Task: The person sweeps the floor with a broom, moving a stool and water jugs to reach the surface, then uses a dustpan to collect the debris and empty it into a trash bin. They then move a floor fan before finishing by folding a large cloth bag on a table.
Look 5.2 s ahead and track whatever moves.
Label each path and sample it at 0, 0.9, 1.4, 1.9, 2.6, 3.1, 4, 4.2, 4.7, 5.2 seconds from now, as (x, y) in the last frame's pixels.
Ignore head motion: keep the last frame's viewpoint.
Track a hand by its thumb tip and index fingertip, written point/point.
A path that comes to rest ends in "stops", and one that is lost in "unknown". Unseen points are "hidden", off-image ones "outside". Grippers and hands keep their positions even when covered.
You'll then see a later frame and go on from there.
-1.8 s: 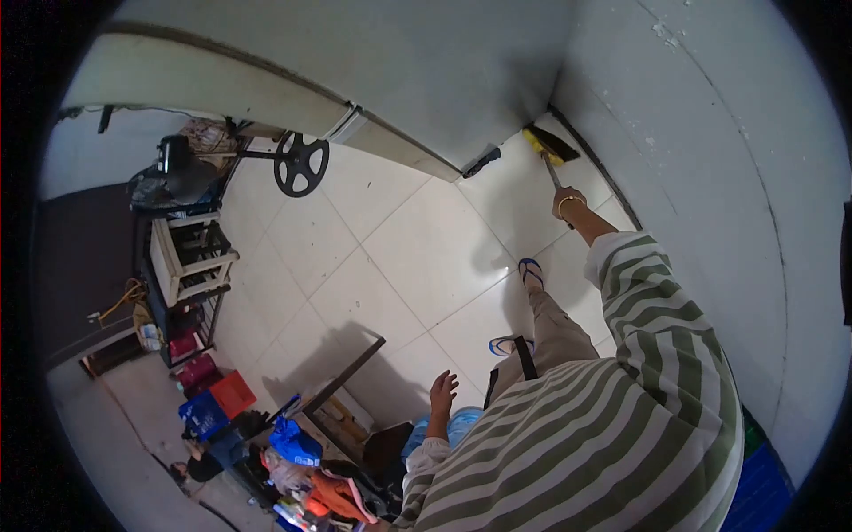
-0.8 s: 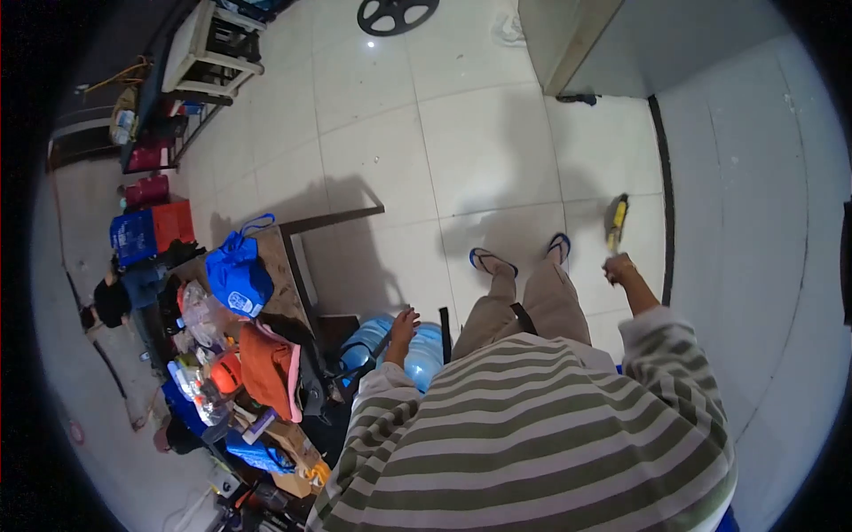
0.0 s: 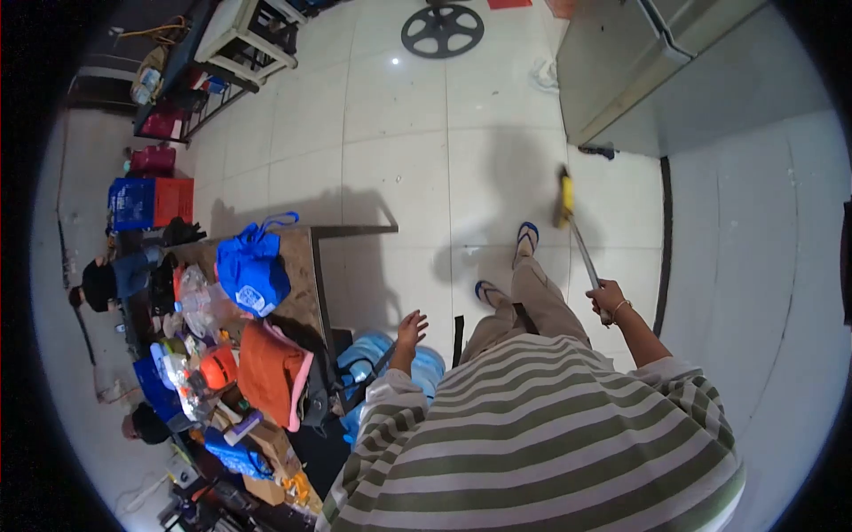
yellow broom with metal handle: (572, 223) (513, 3) outside outside outside outside outside outside outside (499, 9)
red dustpan with yellow handle: (509, 3) (509, 3) (509, 3) (509, 3) (509, 3) outside outside outside outside (441, 1)
left hand: (418, 313)/(420, 310) (439, 117)/(439, 125) outside (420, 23)/(422, 31) outside outside outside outside outside (383, 8)/(373, 15)
right hand: (586, 290)/(590, 291) (557, 43)/(561, 50) outside outside outside outside outside outside outside (512, 31)/(515, 31)

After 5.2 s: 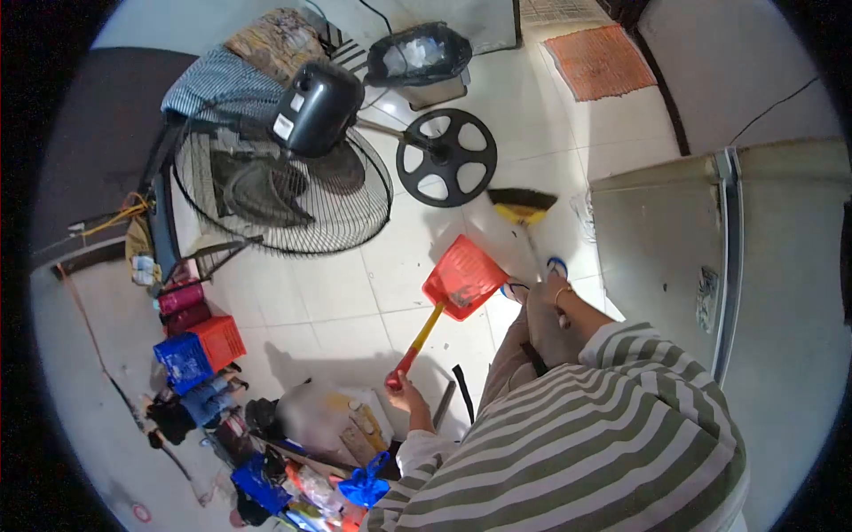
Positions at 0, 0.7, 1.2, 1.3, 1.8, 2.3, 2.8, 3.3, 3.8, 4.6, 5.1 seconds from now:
yellow broom with metal handle: (526, 226) (548, 289) (538, 382) (554, 391) (531, 390) (543, 416) (480, 444) (502, 463) (468, 472) (445, 458) (398, 440)
red dustpan with yellow handle: (455, 287) (471, 390) (491, 408) (492, 409) (504, 432) (508, 436) (523, 437) (552, 444) (555, 431) (517, 429) (504, 421)
left hand: (401, 371)/(393, 375) (445, 481)/(447, 484) (469, 503)/(469, 507) (475, 505)/(475, 508) (490, 515)/(490, 517) (503, 519)/(504, 521) (524, 520)/(527, 521) (550, 527)/(555, 528) (548, 515)/(552, 517) (512, 512)/(513, 514) (490, 501)/(490, 503)
right hand: (546, 291)/(549, 281) (560, 340)/(564, 331) (577, 424)/(578, 410) (578, 422)/(579, 417) (531, 402)/(534, 405) (567, 435)/(568, 434) (529, 454)/(529, 452) (519, 454)/(521, 452) (489, 469)/(492, 468) (468, 453)/(472, 452) (417, 433)/(420, 430)

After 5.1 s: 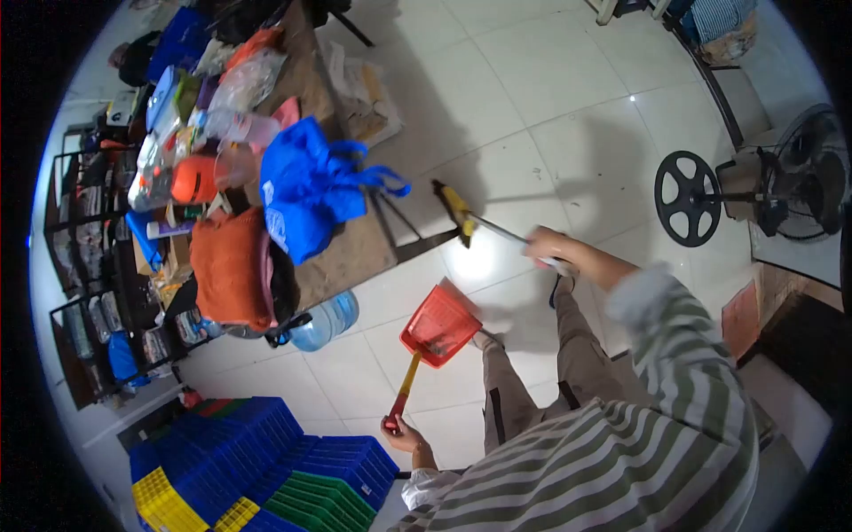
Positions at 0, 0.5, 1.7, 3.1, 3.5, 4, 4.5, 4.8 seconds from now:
yellow broom with metal handle: (478, 219) (571, 162) (657, 187) (801, 307) (788, 303) (790, 285) (790, 265) (781, 216)
red dustpan with yellow handle: (433, 335) (490, 293) (502, 272) hidden hidden (504, 269) stops
black pedestal fan: (745, 197) (745, 197) (745, 197) (745, 197) (760, 181) (751, 171) (756, 218) (740, 260)
left hand: (397, 418)/(388, 418) (451, 349)/(438, 349) (469, 325)/(455, 327) (800, 242)/(788, 225) (807, 198)/(799, 197) (798, 170)/(797, 178) (811, 182)/(813, 206) (800, 227)/(802, 256)
right hand: (529, 257)/(536, 259) (610, 213)/(613, 222) (679, 269)/(673, 267) (788, 353)/(785, 352) (777, 340)/(775, 338) (779, 322)/(778, 324) (796, 322)/(793, 324) (768, 243)/(767, 246)

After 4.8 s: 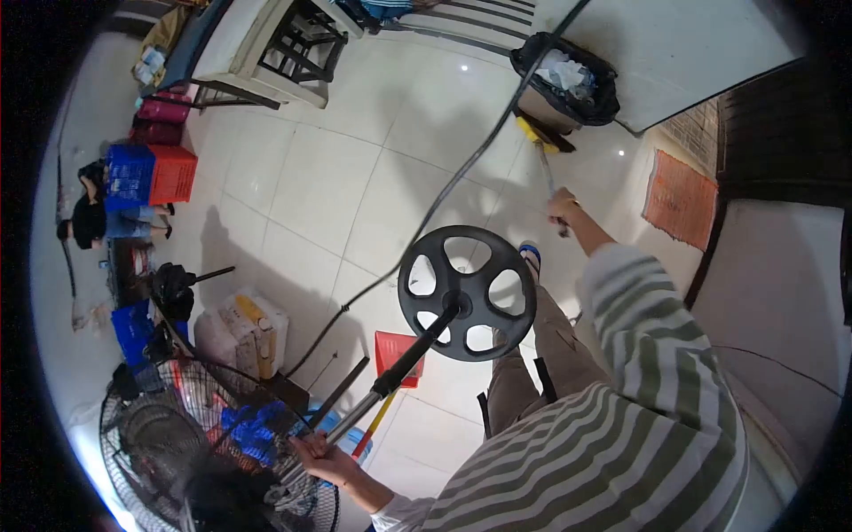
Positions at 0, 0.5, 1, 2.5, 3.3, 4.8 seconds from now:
yellow broom with metal handle: (543, 150) (484, 180) (421, 114) (635, 189) (576, 265) (347, 364)
black pedestal fan: (350, 419) (359, 438) (377, 436) (438, 149) (484, 146) (484, 146)
left hand: (292, 441)/(311, 455) (299, 468)/(316, 478) (318, 478)/(335, 491) (454, 119)/(454, 121) (515, 203)/(497, 179) (351, 453)/(349, 451)
right hand: (544, 207)/(546, 213) (565, 227)/(567, 223) (462, 146)/(463, 145) (675, 306)/(679, 281) (576, 344)/(582, 334) (398, 394)/(394, 382)

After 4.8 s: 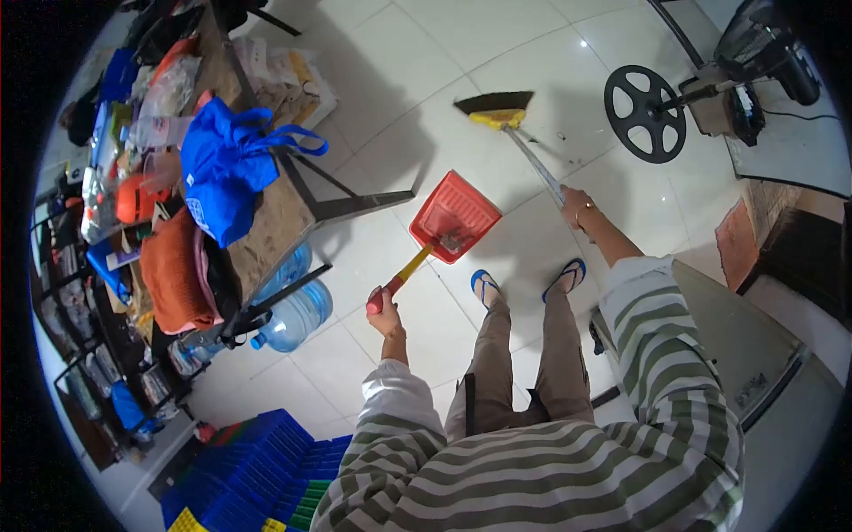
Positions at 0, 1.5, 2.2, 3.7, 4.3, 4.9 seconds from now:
yellow broom with metal handle: (513, 134) (584, 175) (627, 221) (573, 268) (617, 320) (473, 269)
red dustpan with yellow handle: (446, 227) (462, 239) (477, 229) (475, 229) (453, 246) (425, 257)
left hand: (386, 291)/(380, 288) (410, 281)/(401, 280) (434, 263)/(424, 260) (437, 256)/(426, 250) (395, 286)/(387, 280) (374, 301)/(366, 297)
right hand: (569, 210)/(563, 194) (668, 286)/(662, 259) (643, 335)/(648, 319) (553, 363)/(565, 345) (581, 385)/(590, 377) (527, 386)/(528, 369)

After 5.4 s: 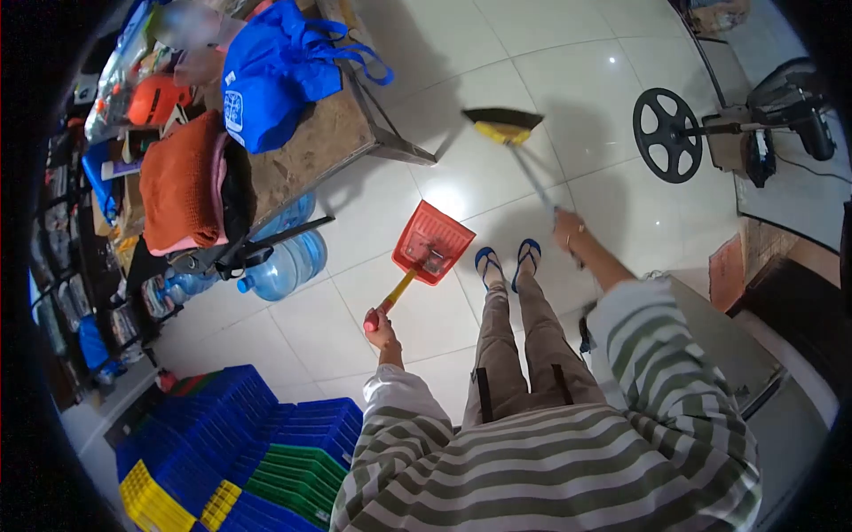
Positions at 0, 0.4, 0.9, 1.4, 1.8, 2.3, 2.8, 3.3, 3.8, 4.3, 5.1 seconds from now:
yellow broom with metal handle: (514, 150) (467, 258) (536, 210) (570, 261) (733, 292) (765, 312) (789, 272) (789, 266) (799, 267) (802, 272) (806, 317)
red dustpan with yellow handle: (427, 251) (428, 259) (429, 256) (462, 266) (664, 280) (819, 257) (842, 217) (820, 195) (815, 163) (821, 186) (808, 269)
left hand: (381, 309)/(375, 308) (383, 311)/(378, 311) (384, 310)/(377, 308) (397, 289)/(391, 296) (674, 235)/(665, 235) (830, 223)/(825, 221) (832, 167)/(825, 166) (791, 152)/(788, 162) (773, 165)/(774, 179) (787, 168)/(784, 182) (817, 250)/(819, 246)
right hand: (557, 230)/(558, 214) (559, 350)/(555, 322) (557, 295)/(563, 275) (609, 390)/(616, 360) (697, 367)/(701, 357) (741, 354)/(737, 356) (778, 313)/(773, 313) (782, 304)/(778, 302) (794, 303)/(790, 305) (796, 298)/(795, 303) (805, 311)/(805, 312)

